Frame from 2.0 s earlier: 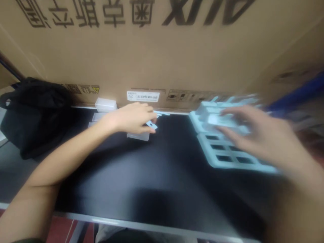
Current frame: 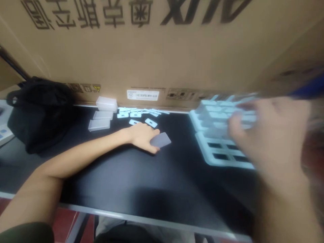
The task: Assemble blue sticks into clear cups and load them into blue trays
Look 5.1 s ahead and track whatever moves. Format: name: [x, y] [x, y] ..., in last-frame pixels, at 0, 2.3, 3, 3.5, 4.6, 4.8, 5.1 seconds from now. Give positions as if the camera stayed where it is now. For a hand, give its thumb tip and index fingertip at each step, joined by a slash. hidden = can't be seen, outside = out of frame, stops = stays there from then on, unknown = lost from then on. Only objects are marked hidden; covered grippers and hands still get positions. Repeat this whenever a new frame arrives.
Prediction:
clear plastic cup: [161, 140] [165, 134] [166, 134] [166, 134] [169, 133] [173, 131] [168, 132]
clear plastic cup: [107, 102] hidden [121, 107] [129, 109] [161, 114] stops
blue slotted lid: [151, 123] [160, 141] [161, 141] [162, 140] [165, 139] [167, 137] [162, 135]
blue slotted lid: [135, 122] [135, 122] [135, 122] [135, 122] [138, 123] [139, 123] [147, 139]
left hand: [158, 152]/[154, 138] [124, 111]/[125, 97] [126, 112]/[122, 96] [129, 117]/[126, 106] [148, 119]/[151, 110] [136, 128]/[138, 126] [145, 143]/[146, 144]
right hand: [229, 113]/[229, 110] [172, 142]/[163, 124] [172, 142]/[164, 124] [172, 143]/[165, 125] [173, 139]/[169, 124] [174, 137]/[173, 123] [170, 137]/[167, 121]

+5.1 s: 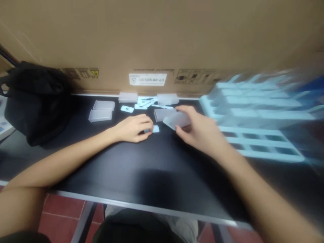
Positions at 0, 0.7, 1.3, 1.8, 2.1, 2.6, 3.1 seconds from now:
clear plastic cup: [177, 120] [187, 121] [191, 120] [204, 115] [189, 118] [188, 117] [186, 118]
blue slotted lid: [170, 124] [176, 121] [179, 121] [182, 107] [176, 107] [180, 103] [179, 105]
blue slotted lid: [152, 129] [159, 139] stops
blue stick: hidden hidden hidden [174, 78] [163, 81] [163, 82] [167, 82]
left hand: [150, 133]/[151, 134] [155, 107]/[156, 109] [145, 110]/[144, 111] [179, 102]/[173, 94] [176, 95]/[171, 99] [179, 99]/[170, 101] [177, 99]/[170, 102]
right hand: [178, 125]/[175, 108] [186, 127]/[184, 116] [188, 125]/[185, 114] [189, 119]/[206, 115] [180, 121]/[194, 119] [181, 119]/[195, 120] [177, 121]/[186, 110]

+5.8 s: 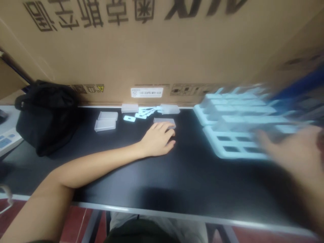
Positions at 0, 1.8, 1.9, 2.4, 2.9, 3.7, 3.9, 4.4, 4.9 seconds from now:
clear plastic cup: [276, 134] [260, 133] [278, 131] stops
clear plastic cup: [171, 109] [171, 109] [171, 109] [166, 108] [186, 125] [175, 131] [172, 131] [166, 127] [176, 131]
blue slotted lid: hidden hidden hidden [179, 140] [177, 135] [174, 138] [170, 137] [170, 124] [178, 125]
left hand: [174, 141]/[173, 136] [178, 154]/[176, 152] [177, 152]/[176, 150] [176, 147]/[180, 145] [175, 143]/[171, 134] [171, 143]/[168, 131] [174, 142]/[166, 130] [173, 132]/[164, 120] [175, 138]/[175, 129]
right hand: [254, 129]/[298, 120] [232, 126]/[247, 113] [204, 121]/[208, 110] [169, 111]/[166, 107] [192, 122]/[186, 120] unknown

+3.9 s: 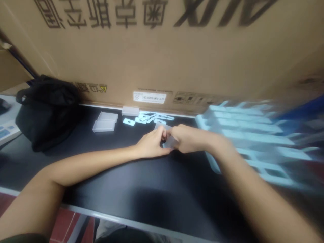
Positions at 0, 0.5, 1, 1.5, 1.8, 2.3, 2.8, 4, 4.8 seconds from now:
clear plastic cup: [171, 140] [165, 135] [175, 140] [173, 140] [176, 141] [261, 148] [271, 154] [269, 159] [255, 151]
clear plastic cup: [161, 127] [161, 127] [161, 127] [161, 127] [161, 127] [168, 135] [172, 136] [172, 140] [186, 138]
blue slotted lid: [168, 146] [169, 134] [179, 135] [177, 133] [178, 136] [273, 146] [281, 150] [284, 155] [266, 149]
blue slotted lid: [160, 122] [160, 122] [160, 122] [160, 122] [160, 122] [160, 122] [160, 122] [160, 122] [164, 130]
blue stick: hidden hidden [177, 119] [179, 127] [183, 131] hidden hidden hidden hidden
left hand: [171, 151]/[165, 139] [171, 142]/[163, 129] [173, 147]/[174, 138] [173, 148]/[175, 137] [175, 148]/[177, 138] [165, 133]/[167, 130] [168, 139]/[168, 136] [168, 146]/[171, 137] [160, 134]/[165, 132]
right hand: [180, 149]/[171, 147] [167, 120]/[162, 117] [172, 124]/[174, 121] [177, 132]/[176, 127] [166, 140]/[178, 123] [246, 143]/[266, 131] [254, 147]/[280, 141] [242, 147]/[314, 127] [187, 137]/[189, 129]

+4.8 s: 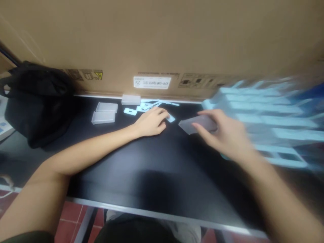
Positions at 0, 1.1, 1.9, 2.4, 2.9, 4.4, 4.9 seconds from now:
clear plastic cup: [197, 124] [180, 123] [180, 124] [173, 123] [158, 102] [166, 119] [170, 121]
blue slotted lid: [170, 118] [171, 129] [174, 131] [167, 130] [165, 112] [170, 115] [173, 117]
left hand: [163, 123]/[168, 120] [167, 135]/[172, 121] [167, 133]/[170, 124] [168, 132]/[169, 119] [166, 114]/[154, 90] [176, 129]/[170, 113] [177, 129]/[173, 117]
right hand: [194, 124]/[196, 116] [185, 125]/[182, 116] [184, 128]/[184, 128] [186, 110]/[181, 109] [175, 110]/[171, 97] [187, 119]/[196, 91] unknown

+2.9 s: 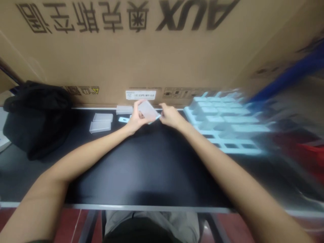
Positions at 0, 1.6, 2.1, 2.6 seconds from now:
clear plastic cup: [148, 111] [155, 125] [157, 127] [160, 134]
blue slotted lid: [154, 119] [158, 121] [161, 123] [165, 130]
blue stick: hidden [163, 117] [166, 119] [172, 125]
left hand: [155, 121]/[145, 103] [164, 132]/[158, 120] [165, 133]/[161, 123] [167, 139]/[154, 130]
right hand: [163, 118]/[159, 108] [169, 123]/[173, 103] unknown

